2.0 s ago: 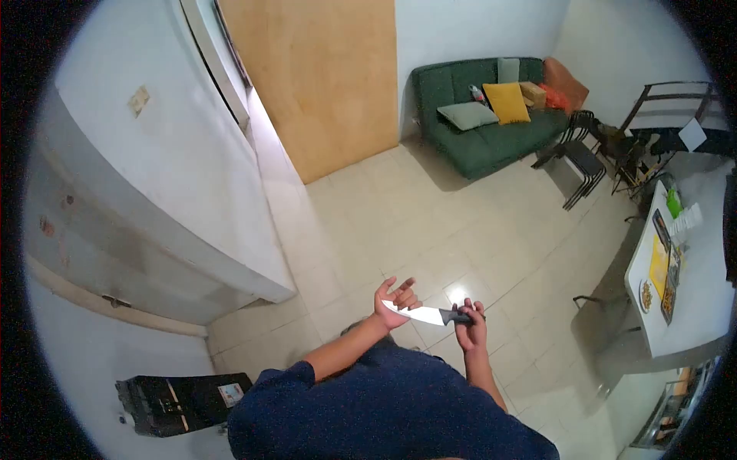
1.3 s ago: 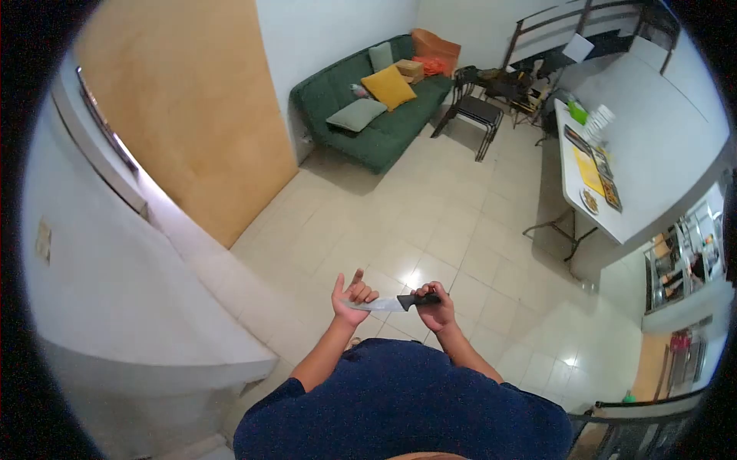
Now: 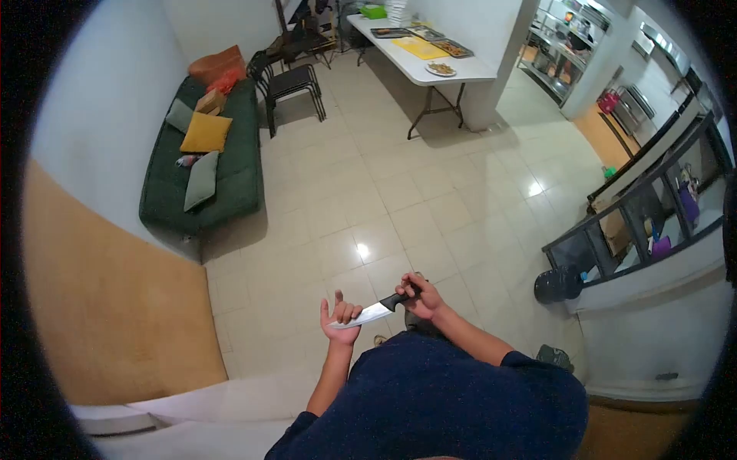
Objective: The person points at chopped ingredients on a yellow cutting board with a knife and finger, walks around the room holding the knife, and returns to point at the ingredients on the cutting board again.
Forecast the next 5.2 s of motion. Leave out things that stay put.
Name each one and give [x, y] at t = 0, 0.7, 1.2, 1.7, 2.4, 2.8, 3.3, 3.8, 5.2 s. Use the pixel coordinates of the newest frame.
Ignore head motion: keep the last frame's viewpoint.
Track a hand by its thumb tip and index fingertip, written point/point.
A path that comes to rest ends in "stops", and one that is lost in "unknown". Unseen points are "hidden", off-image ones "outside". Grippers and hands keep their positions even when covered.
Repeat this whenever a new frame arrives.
kitchen knife with black handle: [379, 309] [391, 307] [404, 295] [379, 252] [364, 230] [379, 209] [401, 158] [414, 148] [369, 94]
left hand: [322, 300]/[337, 292] [328, 304]/[346, 294] [332, 293]/[353, 281] [314, 243]/[334, 231] [314, 209]/[329, 201] [329, 193]/[346, 186] [350, 138]/[370, 131] [368, 128]/[387, 124] [339, 88]/[347, 84]
right hand: [413, 273]/[405, 279] [422, 261]/[431, 280] [442, 250]/[444, 270] [414, 217]/[419, 233] [404, 207]/[408, 221] [420, 186]/[423, 204] [439, 144]/[440, 159] [450, 138]/[451, 152] [404, 86]/[405, 93]

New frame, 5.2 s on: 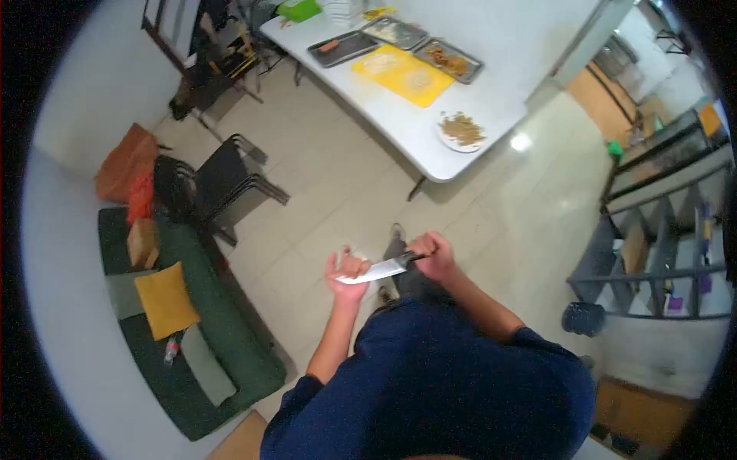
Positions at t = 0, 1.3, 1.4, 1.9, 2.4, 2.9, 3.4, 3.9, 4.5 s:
kitchen knife with black handle: [388, 267] [355, 165] [354, 159] [320, 127] [289, 120] [310, 107] [340, 76] [371, 72] [386, 65]
left hand: [335, 254]/[347, 250] [304, 154]/[319, 144] [301, 148]/[315, 137] [279, 115]/[293, 109] [260, 104]/[270, 98] [282, 87]/[294, 80] [309, 61]/[322, 55] [341, 55]/[355, 53] [364, 43]/[376, 43]
right hand: [432, 230]/[438, 248] [391, 143]/[395, 155] [391, 138]/[390, 148] [360, 111]/[354, 116] [326, 107]/[321, 114] [350, 98]/[345, 108] [378, 66]/[375, 75] [411, 70]/[401, 74] [420, 73]/[414, 76]

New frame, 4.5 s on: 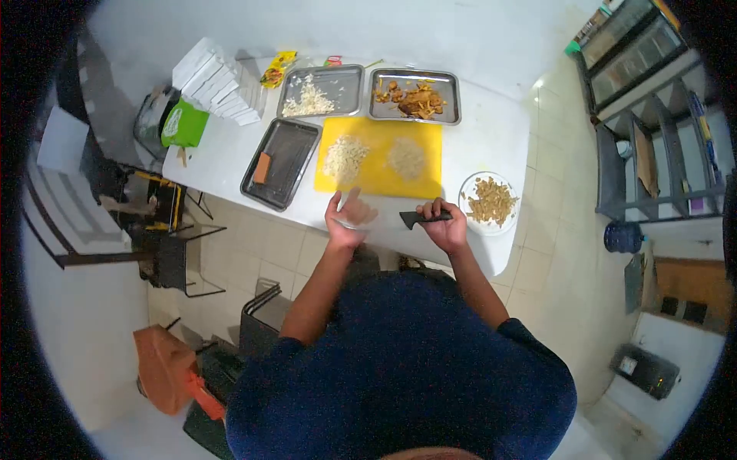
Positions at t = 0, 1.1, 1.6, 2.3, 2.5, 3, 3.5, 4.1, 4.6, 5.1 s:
kitchen knife with black handle: [397, 219] [379, 196] [402, 177] [398, 175] [398, 175] [399, 175] [401, 176] [400, 177] [398, 165] [396, 166]
left hand: [338, 192]/[357, 187] [338, 134]/[369, 129] [377, 171]/[383, 155] [377, 184]/[383, 157] stops
right hand: [445, 202]/[441, 213] [386, 216]/[389, 222] [408, 199]/[418, 200] [405, 196]/[410, 181] [404, 196]/[409, 181] [404, 195]/[407, 180] [406, 198]/[411, 184] [406, 197]/[408, 184] [404, 184]/[408, 173] [401, 183]/[408, 174]

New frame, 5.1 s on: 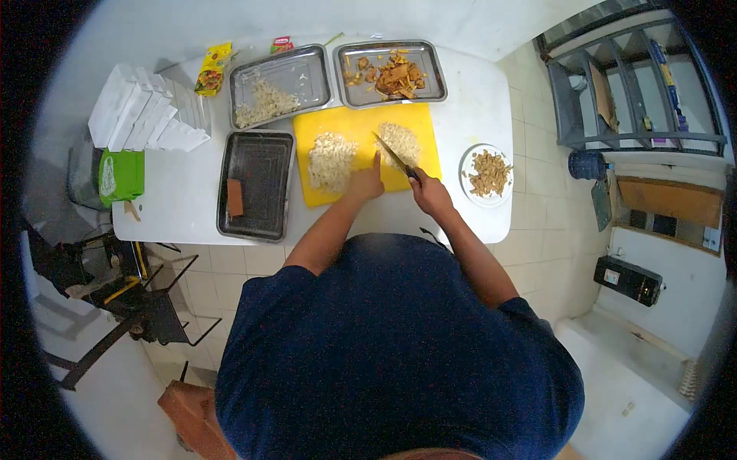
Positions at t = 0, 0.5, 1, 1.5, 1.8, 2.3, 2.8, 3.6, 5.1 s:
kitchen knife with black handle: [401, 163] [402, 166] [405, 174] [413, 176] [418, 181] [416, 179] [398, 193] [385, 196] [391, 174]
left hand: [378, 185]/[375, 152] [378, 183]/[376, 151] [378, 154]/[381, 142] [376, 166]/[393, 134] [390, 169]/[406, 145] [367, 162]/[366, 161] [341, 168]/[341, 160] [328, 167]/[329, 156] [312, 164]/[306, 151]
right hand: [412, 182]/[415, 169] [410, 181]/[413, 172] [412, 192]/[410, 182] [426, 191]/[418, 188] [432, 189]/[421, 194] [428, 190]/[417, 191] [407, 211]/[403, 205] [393, 217]/[389, 210] [402, 192]/[397, 186]

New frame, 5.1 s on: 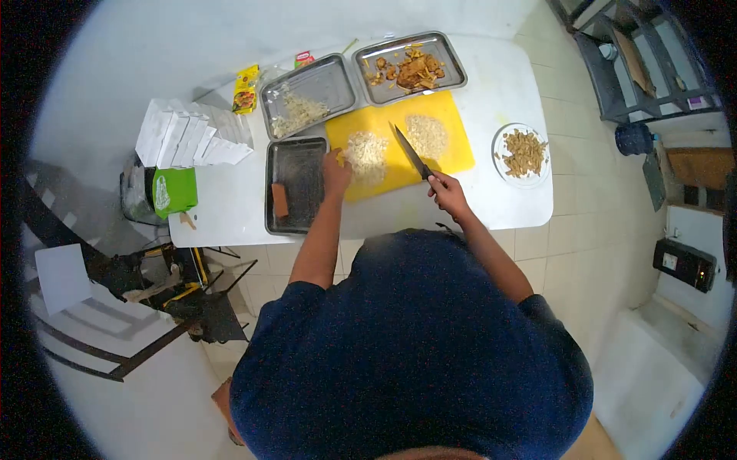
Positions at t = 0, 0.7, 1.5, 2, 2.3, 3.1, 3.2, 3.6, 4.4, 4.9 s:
kitchen knife with black handle: [418, 162] [425, 170] [418, 173] [413, 172] [434, 171] [420, 158] [427, 152] [443, 161] [419, 170] [420, 171]
left hand: [347, 163]/[340, 151] [350, 165]/[342, 154] [336, 148]/[336, 141] [347, 152]/[340, 139] [392, 156]/[386, 142] [392, 177]/[390, 166] [395, 174]/[393, 163] [398, 166]/[399, 156] [399, 185]/[399, 158] [401, 186]/[398, 158]
right hand: [430, 178]/[426, 174] [439, 182]/[434, 180] [431, 186]/[426, 183] [427, 186]/[422, 184] [443, 188]/[443, 182] [431, 171]/[432, 166] [436, 165]/[438, 159] [453, 180]/[452, 174] [429, 187]/[427, 172] [431, 189]/[429, 176]

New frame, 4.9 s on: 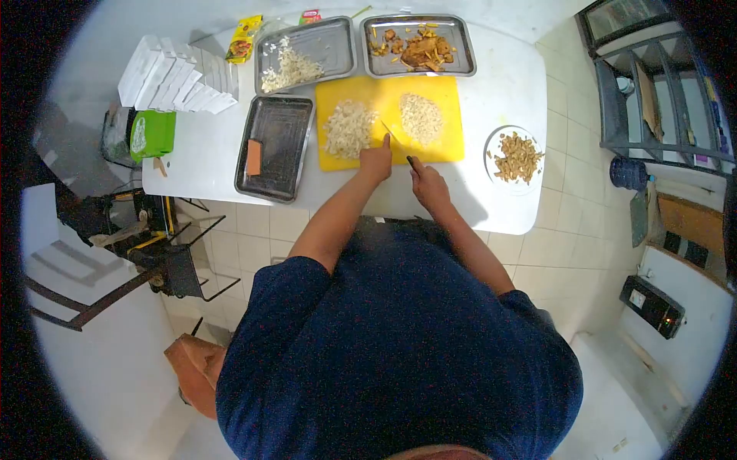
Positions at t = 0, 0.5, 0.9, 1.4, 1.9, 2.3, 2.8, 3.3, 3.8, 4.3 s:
kitchen knife with black handle: [405, 153] [405, 153] [407, 159] [406, 154] [406, 161] [408, 160] [408, 163] [407, 162] [408, 164] [411, 168]
left hand: [383, 165]/[385, 135] [386, 168]/[383, 134] [384, 170]/[383, 136] [381, 173]/[382, 140] [375, 174]/[381, 141] [375, 177]/[382, 141] stops
right hand: [414, 174]/[414, 160] [413, 173]/[412, 158] [417, 184]/[417, 168] [417, 175]/[415, 164] [416, 180]/[414, 166] [416, 180]/[414, 164] [419, 183]/[416, 169] [417, 183]/[414, 169] [418, 183]/[417, 169] [422, 187]/[421, 174]

